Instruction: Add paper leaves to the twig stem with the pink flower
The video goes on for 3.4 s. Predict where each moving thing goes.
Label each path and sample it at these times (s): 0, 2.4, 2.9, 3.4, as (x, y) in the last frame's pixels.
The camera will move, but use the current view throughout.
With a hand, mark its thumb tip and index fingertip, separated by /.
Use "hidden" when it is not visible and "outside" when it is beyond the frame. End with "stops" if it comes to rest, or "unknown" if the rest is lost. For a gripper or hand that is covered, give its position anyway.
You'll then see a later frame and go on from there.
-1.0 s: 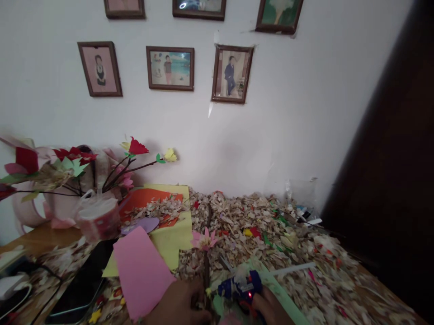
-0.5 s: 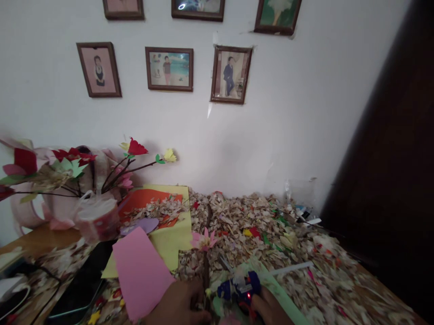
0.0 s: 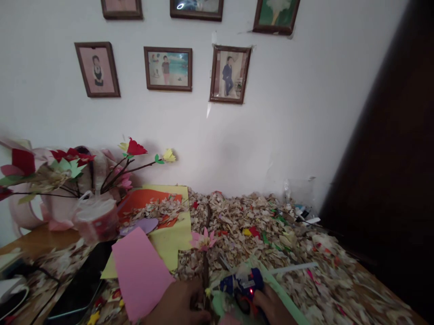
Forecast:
left hand: (204, 320)/(201, 308) (193, 279)/(197, 273) (188, 277)/(194, 278) (189, 271)/(197, 273)

